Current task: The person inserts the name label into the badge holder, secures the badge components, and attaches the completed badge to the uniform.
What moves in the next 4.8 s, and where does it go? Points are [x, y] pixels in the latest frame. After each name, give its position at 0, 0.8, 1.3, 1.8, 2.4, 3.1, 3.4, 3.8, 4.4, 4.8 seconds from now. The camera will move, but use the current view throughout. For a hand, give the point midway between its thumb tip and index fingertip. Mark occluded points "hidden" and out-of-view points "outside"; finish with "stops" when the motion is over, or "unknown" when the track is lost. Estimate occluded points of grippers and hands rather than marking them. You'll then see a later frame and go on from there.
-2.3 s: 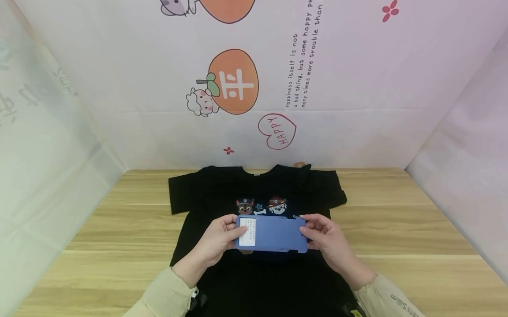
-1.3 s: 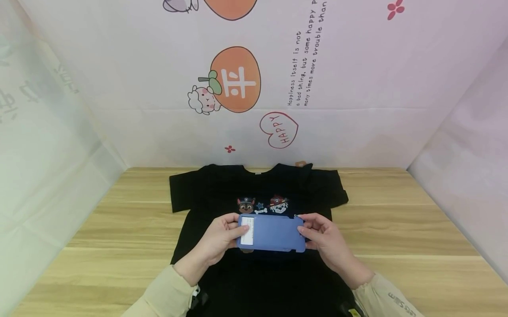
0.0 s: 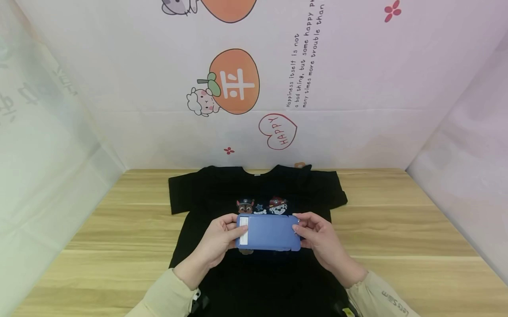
blue badge holder: [268, 232] [270, 233] [270, 233] [270, 235] [268, 234] [260, 232] [258, 232] stops
right hand: [297, 222] [297, 222] [297, 223] [296, 223] [293, 221] [304, 211] [305, 208] [302, 212] [299, 217] [299, 218]

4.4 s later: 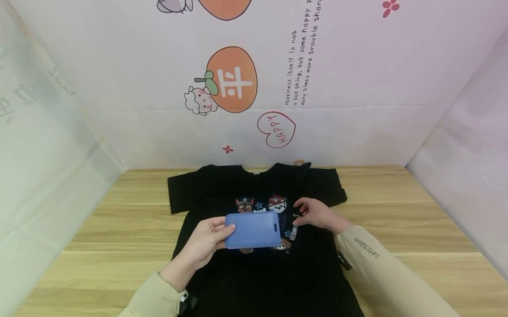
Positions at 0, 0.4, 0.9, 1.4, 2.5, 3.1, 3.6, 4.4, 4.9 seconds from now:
badge clip with safety pin and clear strap: [295, 226] [296, 225] [296, 225] [296, 225] [297, 221] [295, 218] [291, 216] [284, 215] [282, 216]
right hand: [299, 215] [298, 217] [299, 218] [299, 220] [301, 212] [300, 209] [295, 209] [292, 208] [291, 209]

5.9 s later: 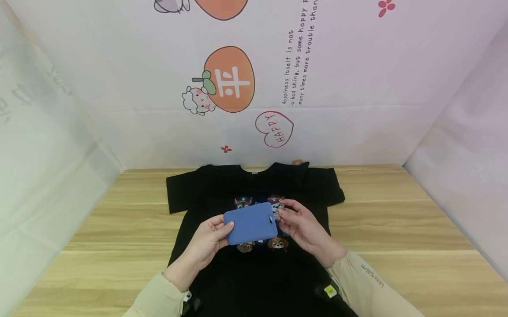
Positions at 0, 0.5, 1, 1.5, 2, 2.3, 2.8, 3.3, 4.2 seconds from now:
blue badge holder: [250, 224] [250, 223] [249, 223] [251, 223] [259, 226] [269, 233] [267, 238] [264, 241] [261, 254]
badge clip with safety pin and clear strap: [277, 216] [276, 216] [273, 215] [272, 215] [272, 215] [272, 217] [271, 222] stops
left hand: [241, 221] [241, 221] [242, 222] [243, 222] [241, 219] [245, 220] [259, 221] [264, 224] [271, 235]
right hand: [285, 207] [284, 207] [280, 206] [280, 205] [279, 206] [280, 208] [278, 212] [276, 213] [273, 209]

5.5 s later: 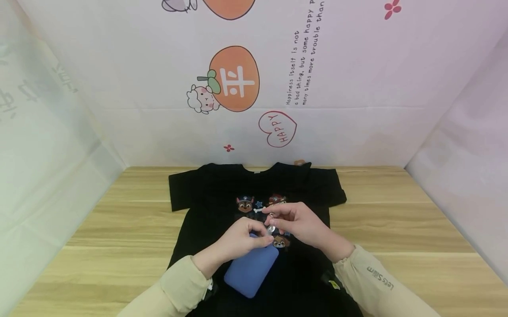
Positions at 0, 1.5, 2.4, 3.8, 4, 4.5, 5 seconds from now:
blue badge holder: [252, 267] [264, 265] [286, 262] [291, 258] [292, 256] [290, 256] [288, 255]
badge clip with safety pin and clear strap: [271, 228] [278, 224] [290, 224] [297, 232] [298, 229] [297, 226] [295, 221]
left hand: [275, 243] [280, 241] [296, 236] [302, 234] stops
right hand: [271, 217] [290, 218] [300, 217] [305, 228] [304, 225] [301, 215] [307, 215]

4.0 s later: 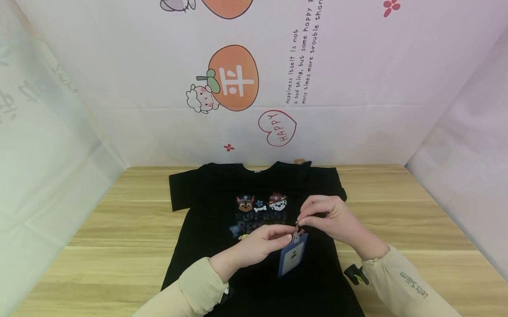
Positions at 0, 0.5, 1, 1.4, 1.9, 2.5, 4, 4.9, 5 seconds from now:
badge clip with safety pin and clear strap: [298, 228] [297, 225] [295, 220] [295, 220] [296, 218] [292, 221] [293, 222] [294, 212] [294, 211]
left hand: [300, 233] [303, 236] [300, 233] [299, 227] [296, 208] [295, 211] [293, 207] [296, 202] [295, 201]
right hand: [304, 224] [301, 214] [307, 213] [308, 214] [308, 213] [303, 214] [304, 213] [315, 197] [314, 198]

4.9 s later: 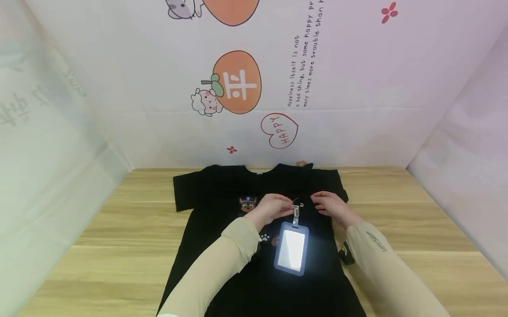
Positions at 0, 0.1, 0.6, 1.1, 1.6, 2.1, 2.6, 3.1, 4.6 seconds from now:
blue badge holder: [291, 249] [292, 248] [292, 245] [293, 246] [292, 245] [293, 244] [292, 243] [289, 242] [288, 238]
right hand: [317, 198] [316, 199] [313, 205] stops

